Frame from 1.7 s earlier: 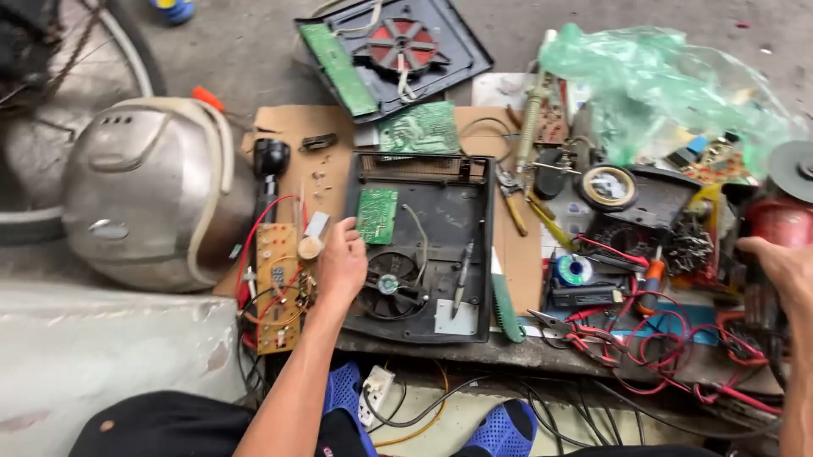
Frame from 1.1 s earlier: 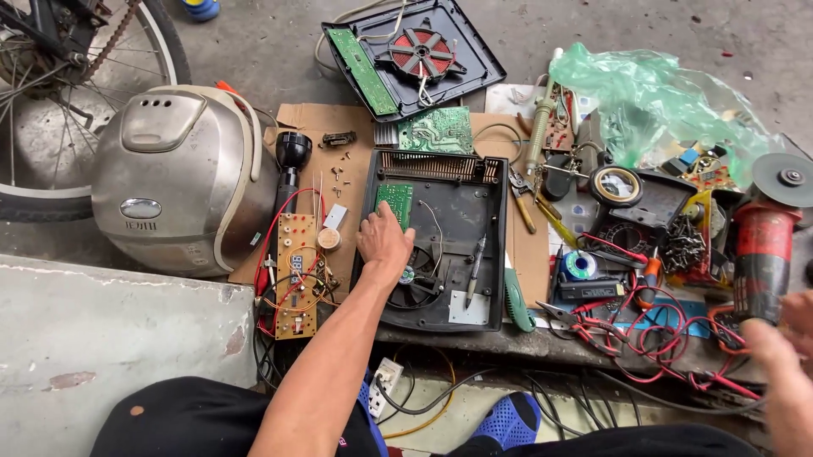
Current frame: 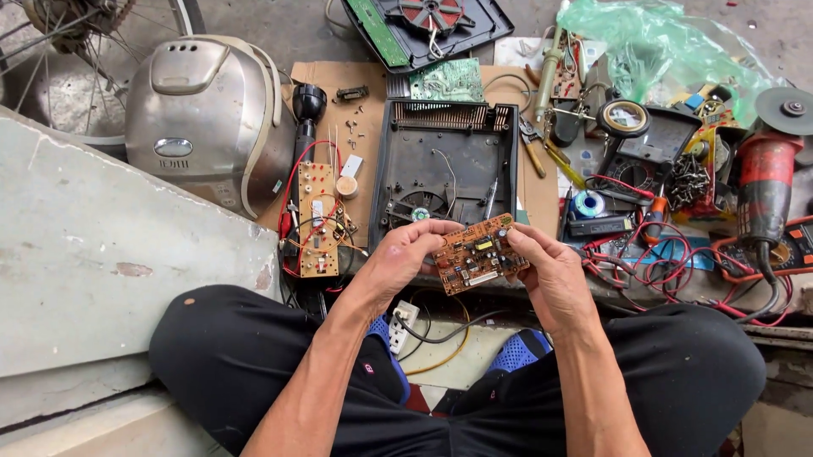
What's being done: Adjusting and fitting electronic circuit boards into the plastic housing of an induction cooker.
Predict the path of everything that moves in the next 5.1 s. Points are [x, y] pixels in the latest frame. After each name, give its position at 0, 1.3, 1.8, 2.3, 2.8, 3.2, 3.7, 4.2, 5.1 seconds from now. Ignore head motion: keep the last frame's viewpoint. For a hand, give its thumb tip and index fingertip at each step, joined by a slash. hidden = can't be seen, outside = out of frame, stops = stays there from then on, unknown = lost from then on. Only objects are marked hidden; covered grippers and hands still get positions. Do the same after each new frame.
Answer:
small brown circuit board with green underside: [479, 254] [566, 252] [528, 241] [476, 234] [481, 235] [477, 233] stops
slim grey pen-like tool: [490, 201] [494, 202] [468, 155] stops
left hand: [444, 240]/[462, 228] [488, 222]/[475, 222] [460, 170]/[456, 178] [451, 237]/[453, 191] [419, 267]/[409, 234] [431, 292]/[425, 259] [460, 270]/[467, 204] [470, 271]/[472, 203] [460, 263]/[471, 204]
right hand: [514, 236]/[507, 225] [580, 273]/[582, 271] [544, 266]/[543, 261] [484, 257]/[488, 256] [487, 256]/[493, 257] [484, 254]/[492, 253] [487, 256]/[491, 255] [485, 257]/[490, 257] [492, 254]/[493, 246]

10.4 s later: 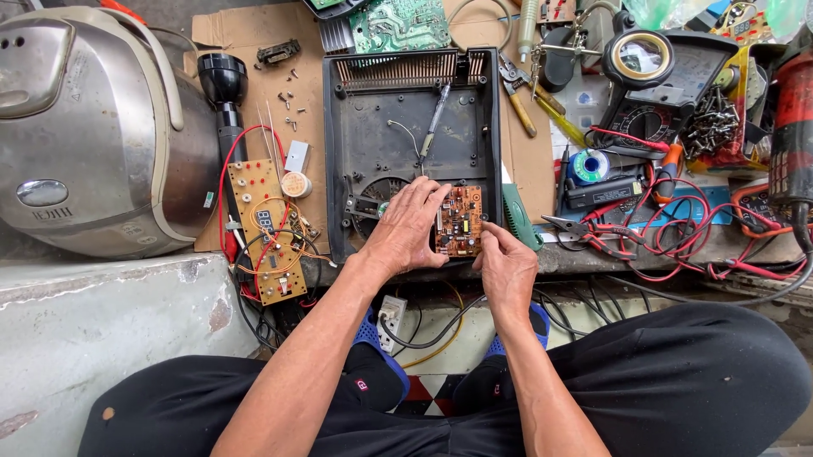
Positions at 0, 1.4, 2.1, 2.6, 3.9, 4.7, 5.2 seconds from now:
small brown circuit board with green underside: [459, 221] [500, 222] [463, 237] [440, 230] [433, 249] stops
red and black angle grinder: [795, 114] [795, 114] [795, 114] [790, 113] [795, 346] [794, 267] [782, 262]
left hand: [443, 261]/[447, 184] [489, 275]/[429, 218] [440, 268]/[454, 219] [424, 247]/[444, 216] outside [687, 403]/[654, 374] [708, 435]/[661, 333]
right hand: [485, 238]/[479, 225] [532, 241]/[525, 238] [657, 220]/[636, 220] [746, 123]/[806, 143] outside/[773, 276] outside outside/[807, 198]

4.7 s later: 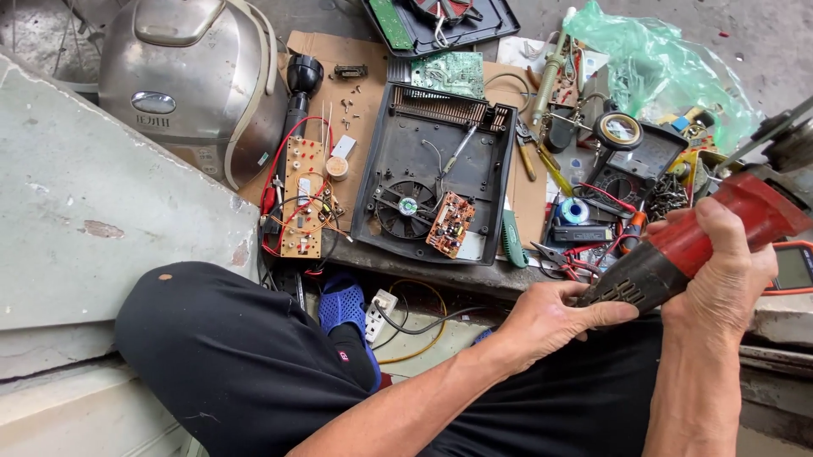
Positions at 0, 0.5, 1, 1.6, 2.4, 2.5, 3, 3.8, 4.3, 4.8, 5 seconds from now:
small brown circuit board with green underside: [450, 225] [450, 225] [450, 225] [453, 220] [425, 137] [417, 135] [399, 140] [418, 146] stops
red and black angle grinder: [699, 244] [692, 246] [697, 249] [692, 258] [535, 303] [516, 295] [485, 274] [481, 270] [478, 265] stops
left hand: [627, 315]/[608, 322] [639, 335]/[615, 303] [539, 272]/[504, 254] [453, 238]/[423, 231] [412, 150]/[405, 149] [405, 151]/[402, 145] [392, 154]/[372, 144] [401, 157]/[391, 143] [406, 159]/[396, 147] stops
right hand: [713, 207]/[721, 198] [712, 215]/[709, 210] [694, 234]/[686, 228] [697, 240]/[675, 230] [498, 299]/[515, 279] [479, 293]/[494, 276] [460, 279]/[470, 265] [451, 277]/[465, 265] stops

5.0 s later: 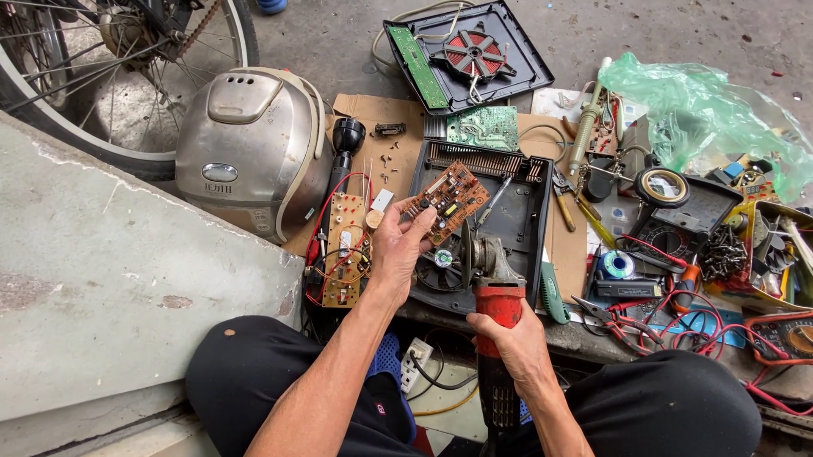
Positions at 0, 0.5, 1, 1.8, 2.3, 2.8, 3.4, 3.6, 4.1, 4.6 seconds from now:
red and black angle grinder: [498, 315] [497, 314] [496, 314] [496, 313] [494, 314] [483, 324] stops
left hand: [432, 216]/[422, 201] [431, 215]/[422, 201] [432, 214]/[420, 200] [431, 214]/[420, 200] [406, 195]/[418, 197] [399, 181]/[402, 182] [407, 186]/[414, 184] [407, 186]/[413, 185] [407, 185]/[411, 186] [406, 186]/[417, 189]
right hand: [474, 319]/[486, 307] [474, 319]/[486, 308] [472, 318]/[486, 307] [472, 318]/[485, 306] [470, 321]/[481, 309] [458, 335]/[470, 316] stops

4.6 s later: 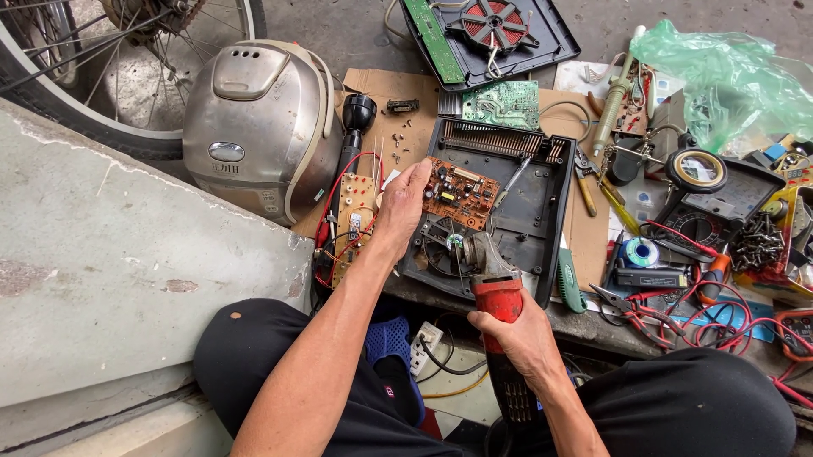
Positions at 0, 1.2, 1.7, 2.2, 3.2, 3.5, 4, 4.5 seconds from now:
small brown circuit board with green underside: [459, 193] [460, 194] [453, 194] [459, 249] stops
red and black angle grinder: [500, 310] [500, 309] [538, 307] [541, 304] [515, 297] stops
left hand: [426, 164]/[437, 167] [427, 164]/[440, 169] [425, 207]/[432, 199] [460, 280]/[449, 254] [467, 287]/[452, 262] stops
right hand: [475, 319]/[489, 301] [475, 318]/[489, 301] [524, 301]/[529, 291] [528, 289]/[531, 288] [500, 280]/[503, 284] stops

